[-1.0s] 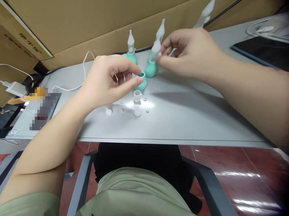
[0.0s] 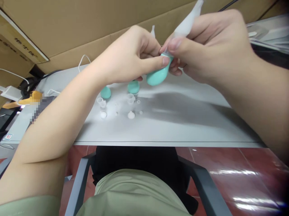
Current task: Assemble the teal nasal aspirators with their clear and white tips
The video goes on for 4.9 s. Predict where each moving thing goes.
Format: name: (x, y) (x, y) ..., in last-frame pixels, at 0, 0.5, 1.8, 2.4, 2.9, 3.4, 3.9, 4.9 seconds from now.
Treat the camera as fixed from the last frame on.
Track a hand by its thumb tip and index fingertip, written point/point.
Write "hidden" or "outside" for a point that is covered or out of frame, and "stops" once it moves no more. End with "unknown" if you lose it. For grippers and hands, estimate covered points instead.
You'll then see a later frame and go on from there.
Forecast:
large teal aspirator bulb: (158, 73) (155, 69) (167, 70) (155, 90) stops
large clear aspirator connector: (172, 46) (171, 49) (199, 19) (190, 32) (161, 79) (162, 85) (187, 52) (148, 74)
large white nozzle tip: (188, 22) (189, 26) (210, 5) (205, 3) (153, 80) (154, 89) (164, 107) (164, 116)
left hand: (168, 69)/(155, 72) (176, 91)/(159, 82) (166, 77)/(170, 68) (171, 80)/(169, 52) (169, 94)/(163, 82) (166, 100)/(153, 97) (155, 108)/(150, 117) (153, 89)/(153, 69)
right hand: (161, 43)/(162, 58) (156, 51)/(160, 62) outside/(193, 23) (196, 8)/(176, 42) (147, 90)/(152, 88) (156, 98)/(153, 97) (185, 44)/(170, 57) (141, 91)/(156, 71)

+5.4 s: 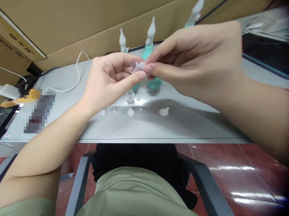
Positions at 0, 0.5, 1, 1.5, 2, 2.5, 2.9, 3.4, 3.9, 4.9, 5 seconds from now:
large clear aspirator connector: (138, 68) (136, 72) (141, 79) (146, 82) (157, 91) (159, 89) (160, 95) hidden hidden hidden hidden
large white nozzle tip: (164, 112) (164, 112) (164, 112) (164, 112) (164, 112) (164, 112) (164, 112) (170, 106) (181, 97) (173, 105) (173, 106)
tiny clear valve plug: hidden hidden (148, 77) (155, 77) (173, 85) hidden hidden hidden hidden hidden hidden
left hand: (155, 72)/(145, 66) (154, 81)/(144, 72) (150, 83)/(147, 79) (153, 86)/(151, 80) (161, 99)/(165, 93) (154, 93)/(156, 92) (152, 99)/(158, 89) (156, 109)/(162, 115) (171, 99)/(158, 112) (169, 104)/(165, 109) (172, 105)/(166, 109)
right hand: (134, 71)/(146, 67) (135, 75)/(147, 74) (148, 76)/(154, 81) (151, 80)/(159, 81) (163, 89)/(174, 89) (179, 97)/(178, 99) (174, 96)/(171, 96) (183, 89)/(185, 91) (196, 102)/(195, 89) (169, 109)/(177, 108) (171, 109)/(179, 108)

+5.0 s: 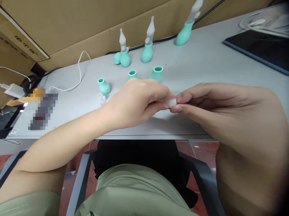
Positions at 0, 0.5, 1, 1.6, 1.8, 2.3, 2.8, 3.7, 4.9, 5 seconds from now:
large white nozzle tip: (171, 103) (172, 96) (170, 97) (168, 101) (170, 102) (161, 105) (163, 108) (152, 107) stops
translucent nozzle insert: hidden hidden hidden hidden (176, 103) (171, 105) (166, 107) (162, 109) stops
small white nozzle tip: hidden hidden hidden hidden hidden hidden hidden (98, 110) (103, 105) (101, 95)
tiny translucent nozzle insert: hidden hidden hidden hidden hidden hidden hidden (110, 110) (110, 100) (107, 91)
left hand: (170, 101)/(165, 106) (167, 98)/(172, 99) (165, 99)/(170, 98) (167, 100)/(160, 108) (171, 99)/(162, 110) (156, 104)/(154, 106) (154, 105)/(156, 108) (105, 82)/(108, 84) (103, 107)/(102, 109) (104, 102)/(102, 99)
right hand: (169, 106)/(177, 104) (173, 99)/(175, 94) (170, 104)/(173, 99) (166, 106)/(177, 107) (170, 108)/(181, 105) (179, 107)/(172, 105) (170, 106)/(167, 107) (163, 104)/(162, 98) (115, 97)/(111, 104) (112, 90)/(110, 94)

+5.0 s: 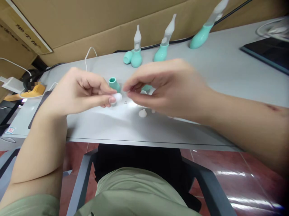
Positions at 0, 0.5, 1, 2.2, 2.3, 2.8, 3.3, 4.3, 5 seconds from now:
small white nozzle tip: (117, 97) (124, 80) (125, 78) (126, 83) (125, 84) (127, 87) (127, 87) (127, 81) (127, 83)
tiny translucent nozzle insert: (126, 93) (131, 78) (131, 76) (131, 81) (131, 82) (132, 84) (133, 86) hidden hidden
left hand: (118, 105)/(116, 101) (122, 87)/(116, 84) (123, 82)/(117, 82) (126, 84)/(115, 86) (128, 86)/(115, 87) (131, 90)/(117, 89) (131, 91)/(122, 86) (132, 86)/(120, 84) (131, 88)/(119, 86)
right hand: (129, 92)/(125, 97) (130, 78)/(136, 73) (132, 74)/(131, 76) (130, 83)/(134, 84) (131, 87)/(132, 87) (130, 91)/(133, 87) (123, 86)/(135, 83) (125, 80)/(135, 83) (122, 85)/(132, 83)

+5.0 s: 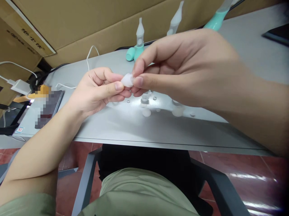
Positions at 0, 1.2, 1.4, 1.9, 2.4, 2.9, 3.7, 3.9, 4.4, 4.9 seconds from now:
small white nozzle tip: (127, 80) (129, 88) (129, 90) (107, 104) (113, 111) stops
small clear aspirator connector: (115, 101) (115, 101) (115, 101) (115, 101) (115, 101) (114, 97) (119, 85) (119, 84) (120, 86) (121, 88)
tiny clear valve plug: (128, 101) (128, 101) (128, 101) (128, 101) (127, 98) (125, 95) (120, 81) (120, 80) (121, 83) (120, 85)
left hand: (133, 86)/(120, 84) (134, 95)/(119, 90) (134, 95)/(121, 88) (106, 106)/(108, 104) (112, 107)/(114, 105) (112, 100)/(111, 102) (122, 85)/(118, 87) (118, 82)/(118, 85) (124, 87)/(120, 89) (125, 89)/(120, 91)
right hand: (123, 82)/(134, 80) (126, 88)/(125, 84) (127, 90)/(128, 87) (124, 92)/(131, 97) (137, 101)/(139, 103) (131, 92)/(136, 100) (121, 79)/(118, 80) (121, 80)/(118, 80) (124, 82)/(121, 83) (123, 84)/(123, 81)

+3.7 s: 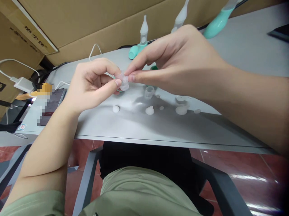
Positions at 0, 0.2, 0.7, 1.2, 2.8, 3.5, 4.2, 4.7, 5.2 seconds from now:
small clear aspirator connector: (124, 82) (124, 81) (125, 84) (126, 86) (128, 85) (128, 88) (126, 86) (126, 78) (132, 67)
left hand: (126, 83)/(122, 85) (123, 79)/(122, 83) (129, 84)/(124, 87) (130, 86)/(124, 88) (128, 87)/(127, 87) (130, 89)/(127, 89) (133, 92)/(128, 86) unknown
right hand: (126, 76)/(123, 77) (125, 77)/(123, 77) (128, 79)/(125, 80) (127, 81)/(127, 79) (123, 80)/(128, 78) (129, 84)/(129, 79) (124, 83)/(128, 79) (120, 81)/(125, 71) (127, 64)/(135, 53)

